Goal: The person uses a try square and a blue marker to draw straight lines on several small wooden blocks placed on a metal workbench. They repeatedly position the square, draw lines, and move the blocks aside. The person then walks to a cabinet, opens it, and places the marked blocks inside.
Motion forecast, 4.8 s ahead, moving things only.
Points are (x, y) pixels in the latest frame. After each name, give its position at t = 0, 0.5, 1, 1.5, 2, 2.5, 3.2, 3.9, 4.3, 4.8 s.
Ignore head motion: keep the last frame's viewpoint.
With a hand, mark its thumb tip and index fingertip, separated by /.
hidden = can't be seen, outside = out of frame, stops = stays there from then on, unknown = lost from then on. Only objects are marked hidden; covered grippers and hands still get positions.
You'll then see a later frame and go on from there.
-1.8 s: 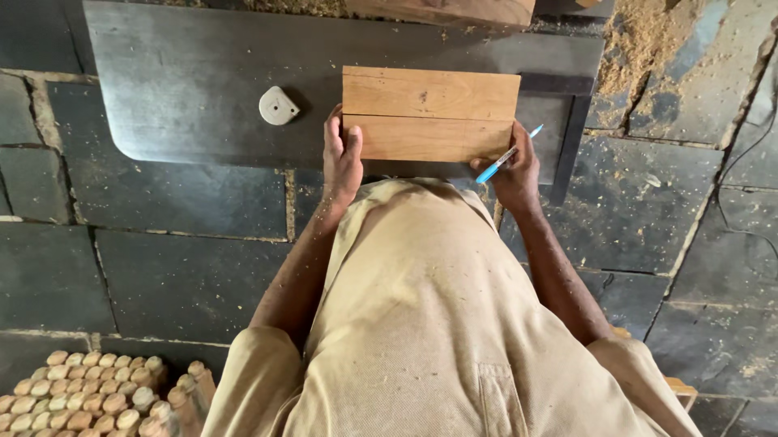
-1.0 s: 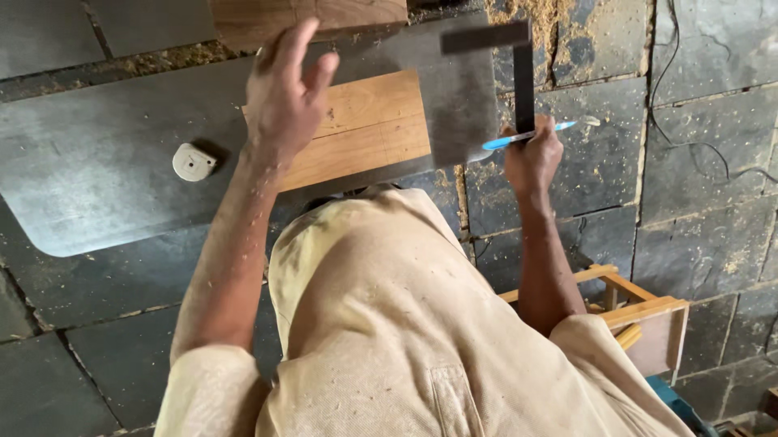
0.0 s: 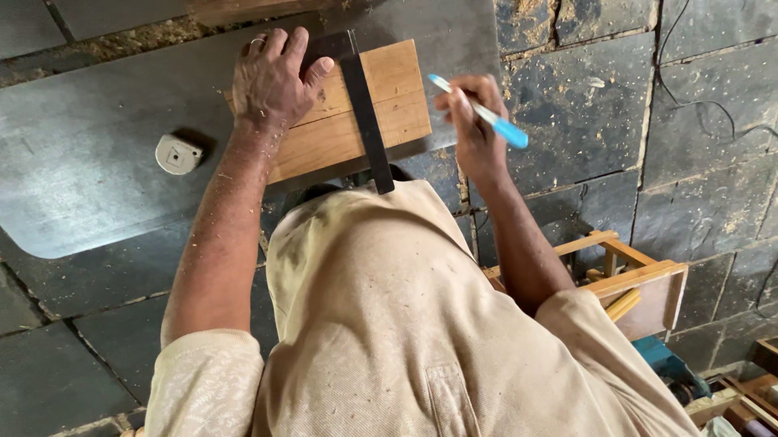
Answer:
black metal try square: (356, 83) (359, 83) (358, 84) (360, 82) (355, 90) (377, 83) stops
blue and white marker pen: (479, 110) (410, 75) (403, 114) (391, 12) (489, 110) (475, 125) (436, 114) (420, 55) (432, 108) (429, 124)
left hand: (332, 60)/(301, 33) (335, 64)/(302, 29) (336, 67)/(303, 31) (336, 66)/(304, 28) (331, 69)/(302, 34) (348, 62)/(319, 29) (346, 69)/(315, 47) (349, 69)/(319, 40) (355, 70)/(324, 43) (354, 65)/(326, 39)
right hand: (458, 94)/(451, 92) (388, 65)/(385, 50) (383, 102)/(378, 86) (375, 22)/(372, 32) (460, 97)/(451, 90) (449, 114)/(446, 105) (408, 112)/(409, 109) (398, 78)/(397, 84) (408, 102)/(407, 105) (408, 110)/(405, 107)

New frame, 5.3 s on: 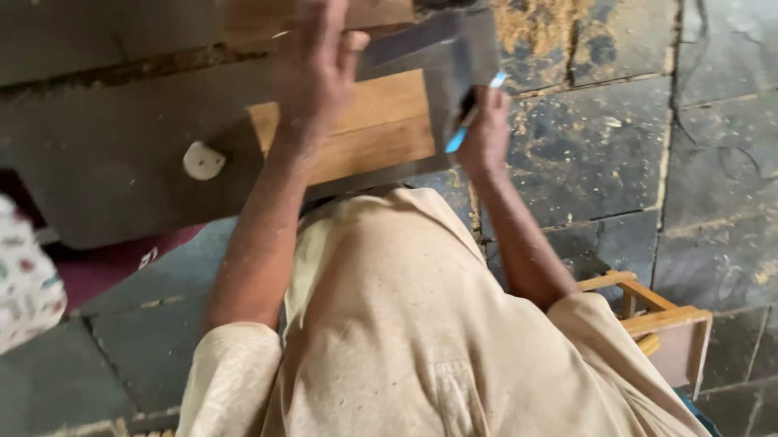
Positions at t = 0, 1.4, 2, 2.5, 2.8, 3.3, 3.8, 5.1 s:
black metal try square: (457, 55) (196, 2) outside (549, 84) (548, 121) (544, 116) (551, 121) (530, 144)
blue and white marker pen: (475, 113) (266, 69) (496, 63) (543, 150) (540, 179) (540, 176) (545, 178) (526, 194)
light wooden block with a darker side: (340, 107) (340, 107) (340, 107) (353, 112) (339, 120) (350, 139) (347, 132) (353, 103)
plain light wooden block: (353, 151) (73, 139) (86, 127) stops
left hand: (353, 37)/(325, 3) (75, 252)/(97, 268) (346, 112)/(329, 74) (382, 149)/(363, 85) (367, 147)/(352, 96) (373, 161)/(367, 137) (343, 157)/(312, 118) (361, 107)/(358, 55)
right hand: (474, 106)/(473, 95) (252, 74)/(245, 52) (469, 65)/(482, 37) (518, 147)/(537, 133) (516, 173)/(535, 163) (516, 170)/(536, 157) (520, 172)/(539, 163) (504, 190)/(521, 184)

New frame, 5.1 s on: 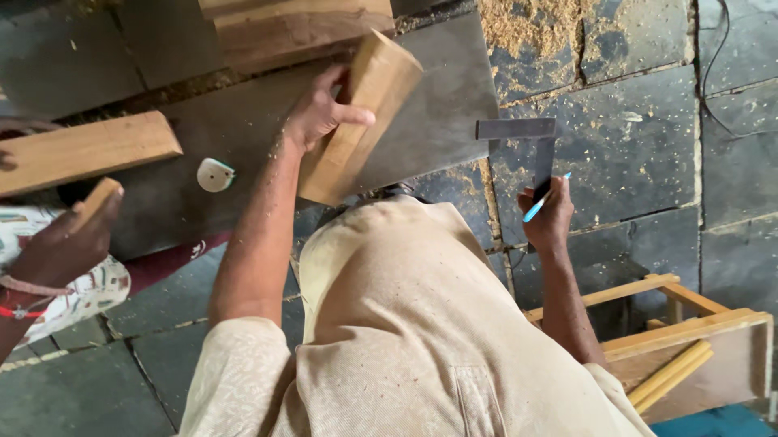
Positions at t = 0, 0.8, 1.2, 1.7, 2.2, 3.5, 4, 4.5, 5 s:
black metal try square: (546, 146) (543, 134) (472, 124) (376, 115) (403, 115) (401, 137) (394, 132) (393, 119) (378, 113)
blue and white marker pen: (546, 198) (551, 186) (504, 183) (491, 156) (529, 31) (385, 74) (377, 113) (412, 66) (454, 8)
light wooden block with a darker side: (359, 118) (358, 124) (356, 129) (391, 125) (410, 116) (408, 116) (399, 116) (405, 117) (405, 116)
left hand: (369, 122)/(365, 74) (336, 120)/(316, 120) (412, 158)/(381, 98) (461, 87)/(439, 88) (479, 76)/(459, 80) (471, 86)/(461, 94) (464, 86)/(456, 96) (462, 80)/(457, 91) (446, 80)/(442, 89)
right hand: (523, 195)/(540, 188) (526, 187)/(545, 176) (474, 186)/(482, 170) (465, 162)/(478, 134) (491, 27)/(480, 19) (377, 104)/(383, 103) (364, 126)/(365, 125) outside outside

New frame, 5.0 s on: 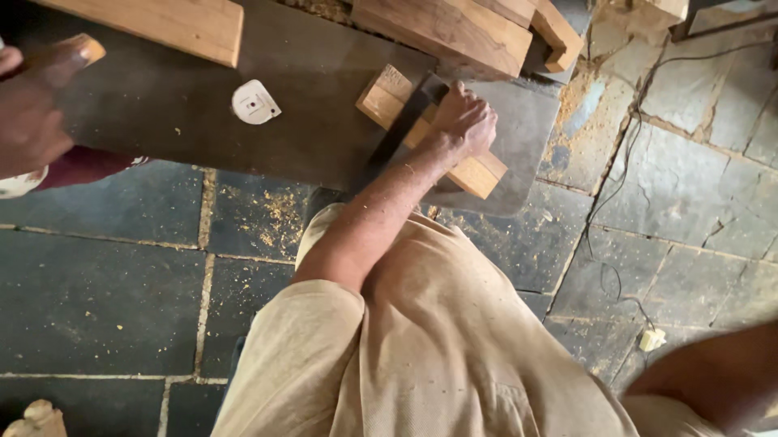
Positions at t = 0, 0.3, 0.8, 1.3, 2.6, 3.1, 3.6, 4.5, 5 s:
black metal try square: (410, 115) (397, 104) (393, 120) (388, 125) (357, 114) hidden hidden (544, 209) (530, 233)
blue and white marker pen: (543, 80) (584, 66) (435, 56) (416, 66) (473, 33) (690, 294) outside (538, 245) (524, 269)
light wooden block with a darker side: (432, 132) (430, 132) (428, 135) (426, 133) (415, 141) (442, 166) (425, 150) (417, 123) (254, 9)
left hand: (486, 125)/(476, 130) (480, 113)/(470, 118) (480, 122)/(471, 125) (481, 117)/(472, 120) (451, 135)/(442, 134) (470, 139)/(466, 131) (445, 123)/(440, 105) (419, 136)/(450, 111) (266, 3)/outside
right hand: outside (551, 64)/(547, 59) (406, 78)/(405, 82) (391, 89)/(392, 90) (457, 44)/(464, 41) unknown

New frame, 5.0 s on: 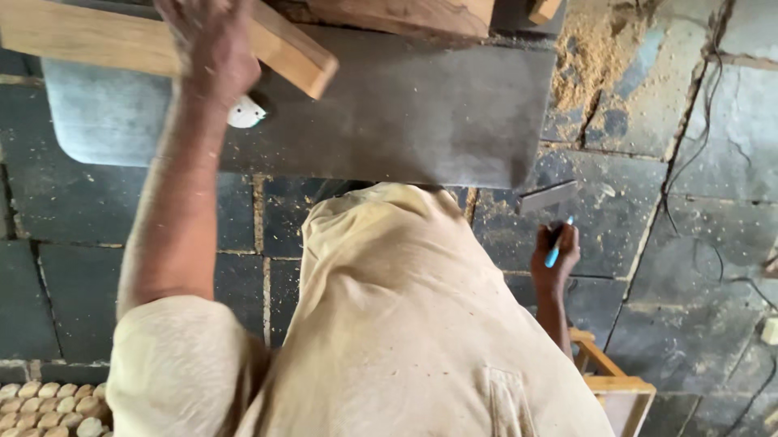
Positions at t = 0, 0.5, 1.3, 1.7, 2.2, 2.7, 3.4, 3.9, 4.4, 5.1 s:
black metal try square: (563, 204) (555, 222) (557, 213) (546, 247) (558, 221) (576, 202) (566, 241) (547, 274) (556, 209) (519, 131)
blue and white marker pen: (559, 243) (552, 258) (555, 249) (539, 279) (555, 259) (569, 245) (559, 277) (544, 311) (546, 255) (505, 179)
light wooden block with a darker side: (249, 34) (224, 12) stops
plain light wooden block: (91, 34) (91, 34) (91, 34) (91, 34) (91, 34) (105, 46) (389, 185) (287, 204) (410, 153) (407, 151)
wooden block with dark wavy grain: (395, 15) (397, 25) (400, 38) (415, 117) (420, 108) stops
right hand: (544, 223)/(553, 225) (538, 239)/(549, 241) (540, 234)/(552, 240) (529, 259)/(538, 267) (544, 238)/(552, 241) (551, 228)/(561, 233) (544, 257)/(553, 266) (527, 296)/(535, 299) (529, 234)/(535, 236) (488, 166)/(498, 165)

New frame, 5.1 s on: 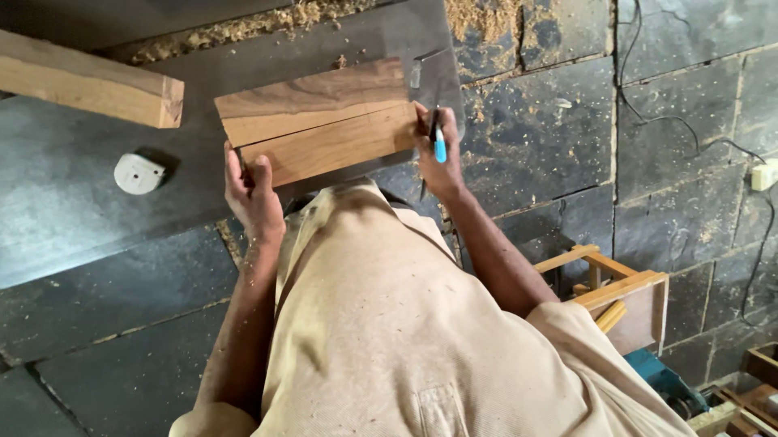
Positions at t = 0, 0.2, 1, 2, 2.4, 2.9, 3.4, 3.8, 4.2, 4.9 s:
black metal try square: (434, 83) (432, 79) (430, 71) (456, 72) (452, 79) (349, 75) (342, 101) (348, 100) stops
blue and white marker pen: (439, 136) (435, 136) (440, 127) (463, 129) (457, 134) (378, 119) (479, 166) (445, 126) (408, 101) (397, 121)
left hand: (262, 157)/(231, 139) (258, 158)/(231, 140) (266, 158)/(251, 158) (261, 154)/(246, 141) (261, 154)/(242, 152) (321, 73)/(298, 45) (326, 71)/(294, 58) (332, 79)/(299, 48) stops
right hand: (419, 129)/(427, 125) (416, 130)/(424, 123) (433, 116)/(422, 109) (459, 116)/(455, 111) (436, 131)/(451, 111) (349, 129)/(380, 96) (464, 146)/(451, 137) (421, 120)/(417, 120) (390, 106)/(387, 112) (376, 108)/(378, 104)

